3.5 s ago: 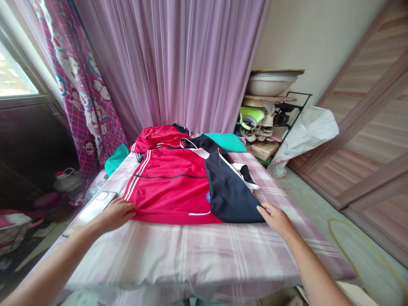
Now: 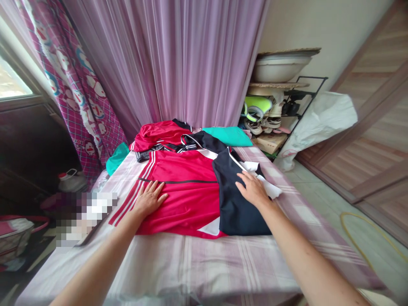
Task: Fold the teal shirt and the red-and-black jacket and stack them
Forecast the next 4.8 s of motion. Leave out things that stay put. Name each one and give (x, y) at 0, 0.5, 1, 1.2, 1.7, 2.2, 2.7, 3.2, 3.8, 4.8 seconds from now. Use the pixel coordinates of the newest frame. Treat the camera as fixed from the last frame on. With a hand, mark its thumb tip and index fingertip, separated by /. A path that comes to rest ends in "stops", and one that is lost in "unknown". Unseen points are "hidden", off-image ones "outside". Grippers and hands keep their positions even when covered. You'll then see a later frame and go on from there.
left hand: (165, 192)/(162, 181) (160, 174)/(158, 177) (164, 173)/(159, 166) (164, 173)/(159, 165) (165, 172)/(159, 166) (166, 172)/(159, 165) (166, 171)/(161, 165) (166, 168)/(161, 162) (159, 201)/(160, 192) (133, 214)/(140, 212)
right hand: (239, 182)/(238, 175) (246, 155)/(243, 156) unknown

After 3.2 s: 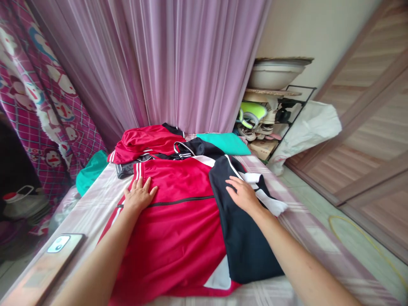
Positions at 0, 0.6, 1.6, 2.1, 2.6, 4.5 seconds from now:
red-and-black track jacket with white collar: (198, 208) (200, 212) (209, 217) (202, 201) (201, 204) (206, 204)
left hand: (156, 186)/(150, 178) (148, 239)/(148, 222) (107, 268)/(119, 259) (122, 218)/(117, 212) (111, 226)/(107, 218) (139, 230)/(137, 222)
right hand: (228, 188)/(224, 183) (268, 215)/(270, 218) (287, 213)/(280, 209) (273, 198)/(269, 200) (277, 214)/(272, 212) (239, 151)/(243, 142)

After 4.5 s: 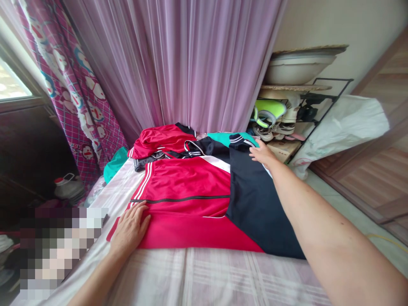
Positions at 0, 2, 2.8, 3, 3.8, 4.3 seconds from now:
left hand: (149, 216)/(148, 209) (128, 207)/(127, 210) (136, 210)/(129, 216) (137, 209)/(127, 217) (132, 200)/(128, 193) (164, 214)/(162, 200)
right hand: (249, 150)/(255, 140) (258, 218)/(254, 205) (258, 217)/(254, 206) (257, 217)/(254, 205) (257, 217)/(253, 205) (281, 202)/(287, 205)

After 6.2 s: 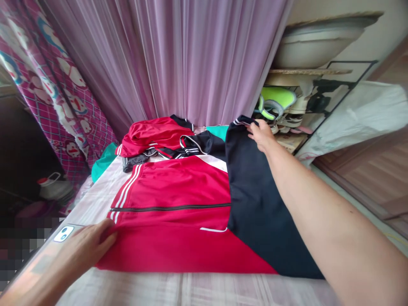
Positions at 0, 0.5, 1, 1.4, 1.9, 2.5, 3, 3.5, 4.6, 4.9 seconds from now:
red-and-black track jacket with white collar: (207, 206) (203, 207) (204, 202) (204, 214) (206, 208) (203, 209) (203, 207) (207, 205) (212, 208) (212, 208)

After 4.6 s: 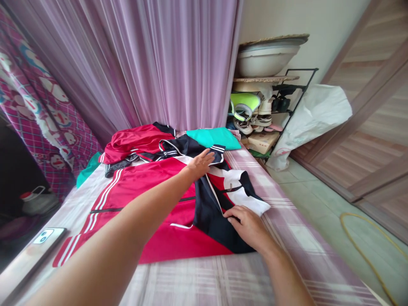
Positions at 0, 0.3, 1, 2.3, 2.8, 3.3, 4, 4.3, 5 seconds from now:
red-and-black track jacket with white collar: (185, 201) (182, 201) (174, 208) (172, 200) (172, 202) (174, 204) stops
left hand: (207, 169)/(207, 171) (172, 154)/(173, 158) (104, 226)/(116, 220) (138, 228)/(141, 211) (139, 224)/(143, 209) (144, 222)/(149, 208) (88, 224)/(88, 226) (95, 223)/(94, 220) (101, 223)/(91, 230)
right hand: (230, 217)/(222, 218) (233, 216)/(227, 217) (256, 226)/(246, 224) (170, 211)/(176, 197) (213, 204)/(220, 201) (225, 205)/(229, 200) (205, 224)/(203, 214) (202, 225)/(200, 213) (140, 236)/(143, 233)

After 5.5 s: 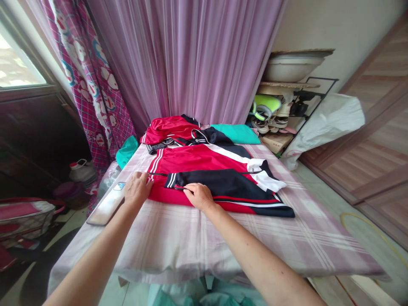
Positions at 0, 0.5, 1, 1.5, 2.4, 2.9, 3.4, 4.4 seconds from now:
left hand: (154, 180)/(149, 178) (168, 180)/(163, 185) (167, 182)/(165, 175) (185, 187)/(183, 178) (186, 188)/(184, 178) (187, 187)/(185, 178) (181, 197)/(181, 196) (174, 184)/(176, 183)
right hand: (185, 190)/(181, 190) (185, 193)/(182, 191) (224, 190)/(223, 183) (214, 184)/(214, 176) (213, 179)/(210, 171) (230, 188)/(227, 179) (228, 191)/(226, 184) (233, 195)/(230, 198)

